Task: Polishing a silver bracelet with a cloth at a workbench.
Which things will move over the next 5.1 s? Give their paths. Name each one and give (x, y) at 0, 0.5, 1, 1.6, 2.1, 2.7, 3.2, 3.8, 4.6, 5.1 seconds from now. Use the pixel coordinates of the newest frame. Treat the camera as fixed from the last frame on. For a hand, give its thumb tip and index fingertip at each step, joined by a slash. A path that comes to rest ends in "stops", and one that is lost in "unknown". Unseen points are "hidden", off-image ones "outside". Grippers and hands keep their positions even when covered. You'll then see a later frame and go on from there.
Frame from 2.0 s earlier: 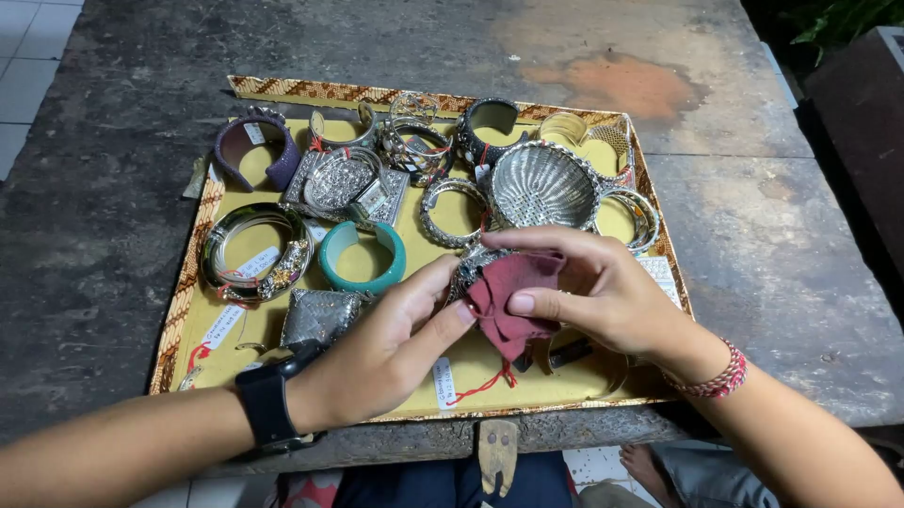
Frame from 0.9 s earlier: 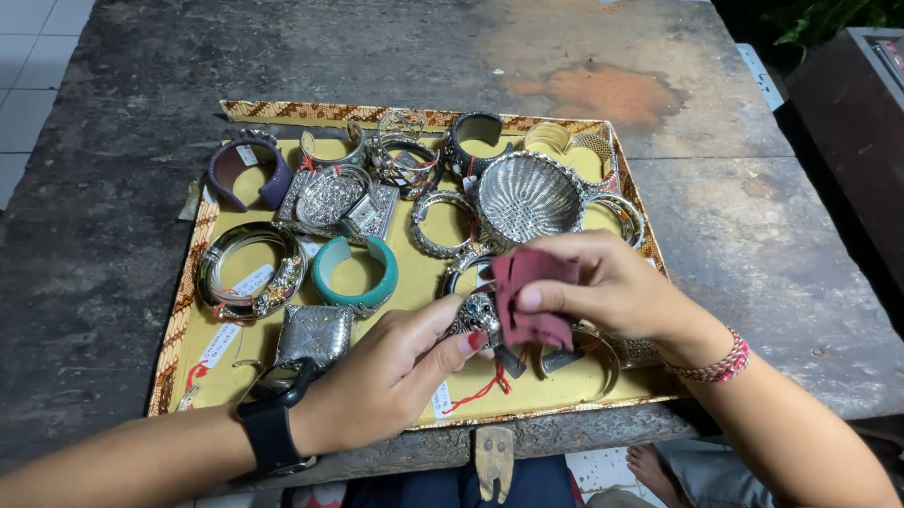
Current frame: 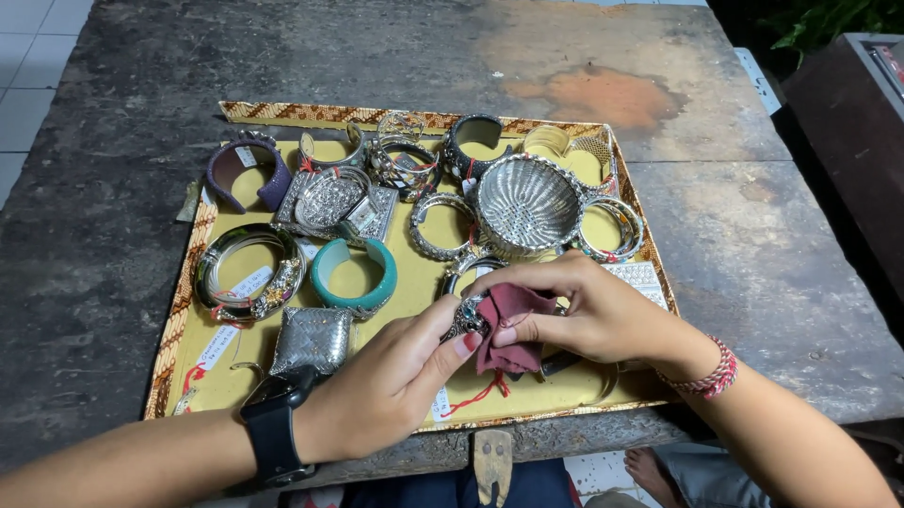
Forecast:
ornate silver bracelet: (470, 319) (472, 322) (473, 358) (482, 372) (491, 400) (478, 344) (485, 370) (498, 387) (501, 390) (499, 379)
maroon polishing cloth: (513, 327) (526, 323) (508, 333) (512, 358) (525, 376) (518, 273) (502, 332) (519, 327) (519, 351) (528, 335)
left hand: (474, 341)/(474, 353) (474, 343)/(451, 360) (485, 388)/(460, 372) (492, 400)/(463, 391) (508, 438)/(476, 411) (489, 371)/(448, 364) (492, 393)/(457, 389) (488, 391)/(461, 411) (495, 401)/(469, 407) (491, 402)/(481, 387)
right hand: (500, 333)/(468, 299) (502, 336)/(471, 287) (512, 329)/(506, 323) (511, 363)/(516, 360) (513, 407)/(545, 372) (524, 270)/(484, 264) (509, 345)/(462, 293) (516, 332)/(502, 327) (534, 367)/(510, 324) (534, 347)/(529, 317)

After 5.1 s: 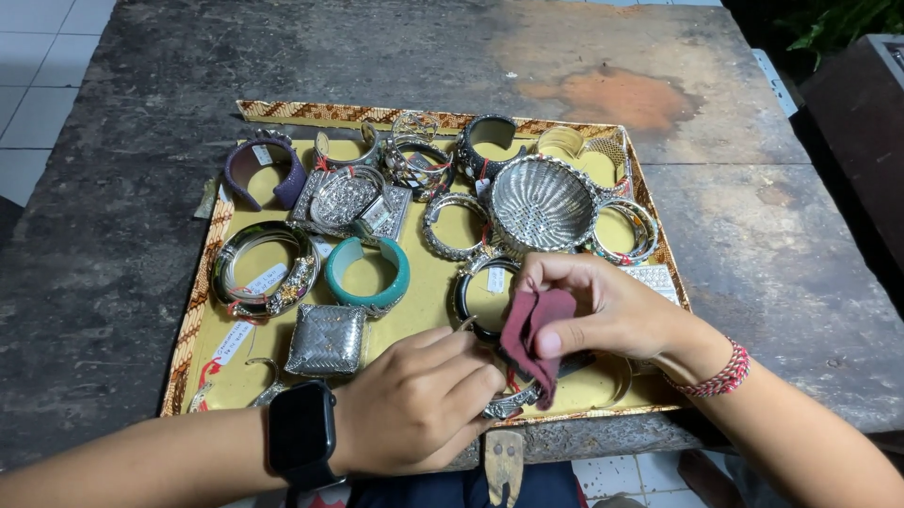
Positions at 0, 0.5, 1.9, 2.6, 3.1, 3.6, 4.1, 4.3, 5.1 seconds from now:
ornate silver bracelet: (506, 381) (498, 368) (501, 381) (497, 378) (497, 371) (471, 366) (492, 378) (482, 381) (480, 377)
maroon polishing cloth: (535, 337) (528, 326) (530, 330) (528, 345) (521, 308) (510, 330) (503, 312) (504, 349) (505, 335)
left hand: (497, 405)/(487, 389) (480, 388)/(488, 381) (486, 390)/(479, 398) (481, 390)/(474, 400) (490, 387)/(474, 398) (469, 401)/(462, 373) (514, 413)/(467, 400) (498, 413)/(453, 403) (478, 386)/(452, 390)
right hand: (542, 349)/(537, 319) (534, 335)/(523, 310) (519, 326)/(524, 323) (528, 352)/(504, 322) (502, 302)/(515, 319) (506, 328)/(463, 286) (512, 312)/(497, 327) (514, 354)/(477, 314) (507, 339)/(465, 299)

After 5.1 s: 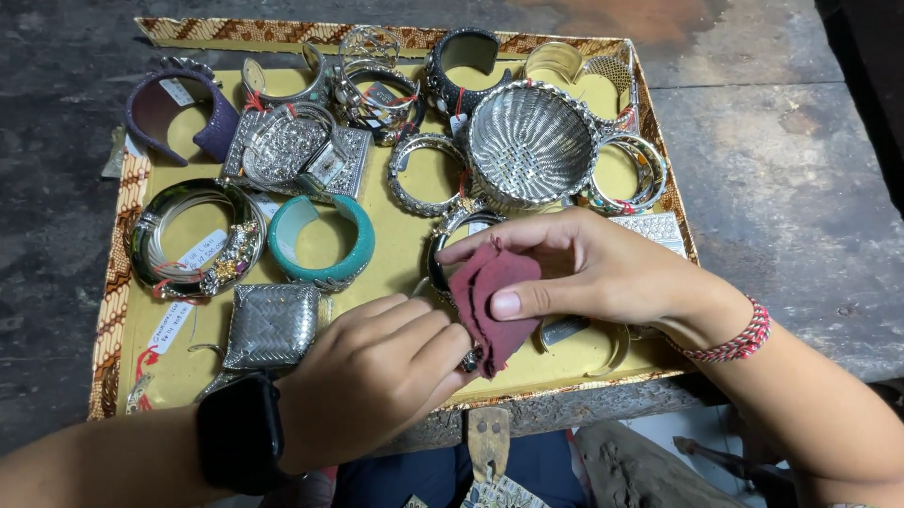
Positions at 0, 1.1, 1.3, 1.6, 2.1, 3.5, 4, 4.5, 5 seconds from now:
ornate silver bracelet: (468, 347) (483, 339) (474, 338) (471, 357) (479, 355) (468, 341) (473, 341) (459, 301) (447, 309)
maroon polishing cloth: (496, 302) (504, 263) (517, 283) (508, 338) (501, 322) (503, 327) (509, 318) (517, 222) (497, 280)
left hand: (466, 356)/(435, 366) (479, 357)/(446, 382) (467, 351)/(439, 377) (467, 372)/(445, 395) (471, 378)/(449, 398) (474, 355)/(448, 373) (493, 364)/(450, 382) (471, 327)/(451, 308) (468, 339)/(467, 271)
right hand: (497, 308)/(446, 259) (490, 253)/(498, 282) (521, 270)/(482, 275) (521, 348)/(455, 287) (512, 325)/(459, 297) (500, 378)/(450, 293) (498, 386)/(459, 303) (518, 224)/(496, 210) (510, 267)/(506, 250)

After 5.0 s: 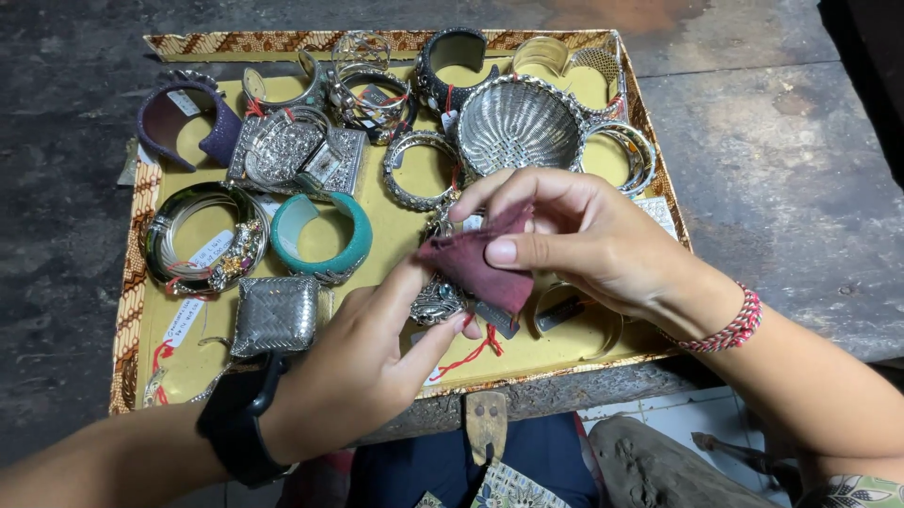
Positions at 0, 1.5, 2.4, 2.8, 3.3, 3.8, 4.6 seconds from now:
ornate silver bracelet: (441, 296) (445, 335) (457, 321) stops
maroon polishing cloth: (483, 264) (462, 285) (473, 255) (474, 277) (482, 274) (483, 273) (481, 285)
left hand: (461, 325)/(459, 260) (468, 368)/(437, 367) (460, 358)/(424, 364) (450, 350)/(439, 360) (458, 360)/(462, 349) (471, 363)/(446, 367) (466, 367)/(463, 351)
right hand: (495, 251)/(490, 235) (467, 305)/(451, 278) (479, 258)/(460, 274) (472, 287)/(495, 288) (477, 285)/(500, 299) (473, 289)/(494, 299) (477, 302)/(499, 299)

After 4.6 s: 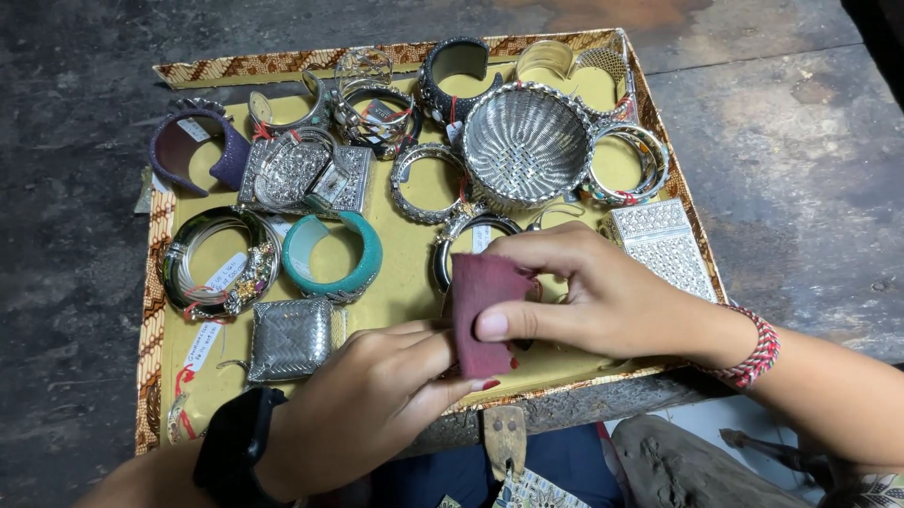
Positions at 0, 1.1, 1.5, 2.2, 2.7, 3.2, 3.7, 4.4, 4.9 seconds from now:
ornate silver bracelet: (460, 341) (465, 354) (466, 354) (458, 326) (483, 324) (452, 312) (448, 301) (457, 311) (469, 318)
maroon polishing cloth: (489, 309) (496, 302) (498, 298) (496, 321) (527, 267) (506, 291) (509, 289) (514, 282) (512, 270)
left hand: (478, 389)/(474, 373) (489, 403)/(472, 386) (489, 399)/(462, 387) (474, 381)/(468, 382) (464, 369)/(489, 343) (466, 354)/(467, 343) (467, 347)/(466, 329) (466, 352)/(465, 334) (464, 353)/(473, 337)
right hand: (484, 329)/(508, 321) (494, 324)/(515, 323) (496, 312)/(496, 329) (485, 350)/(487, 329) (516, 272)/(523, 307) (491, 326)/(452, 261) (494, 322)/(442, 249) (500, 299)/(450, 261) (506, 286)/(471, 273)

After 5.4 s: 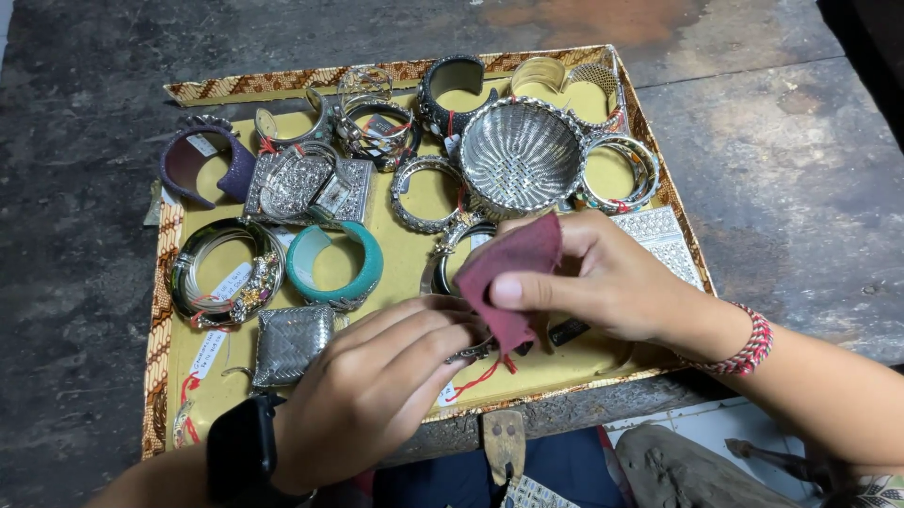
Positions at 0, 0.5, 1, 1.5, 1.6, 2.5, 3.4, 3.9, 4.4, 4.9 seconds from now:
ornate silver bracelet: (465, 322) (453, 301) (462, 316) (463, 336) (462, 336) (482, 329) (452, 343) (457, 354) (459, 347) (461, 342)
maroon polishing cloth: (507, 278) (513, 273) (513, 276) (511, 274) (509, 275) (520, 265) (495, 321) (507, 316) (518, 307) (516, 311)
left hand: (459, 355)/(472, 337) (446, 339)/(469, 320) (459, 355)/(463, 330) (470, 373)/(462, 336) (474, 374)/(463, 343) (471, 386)/(482, 352) (477, 393)/(432, 387) (484, 419)/(443, 388) (485, 402)/(444, 386) (488, 397)/(448, 381)
right hand: (495, 293)/(472, 284) (489, 281)/(460, 268) (499, 299)/(465, 275) (496, 287)/(463, 271) (497, 293)/(465, 278) (502, 272)/(498, 298) (496, 377)/(470, 298) (510, 384)/(467, 301) (502, 374)/(461, 297) (492, 359)/(454, 301)

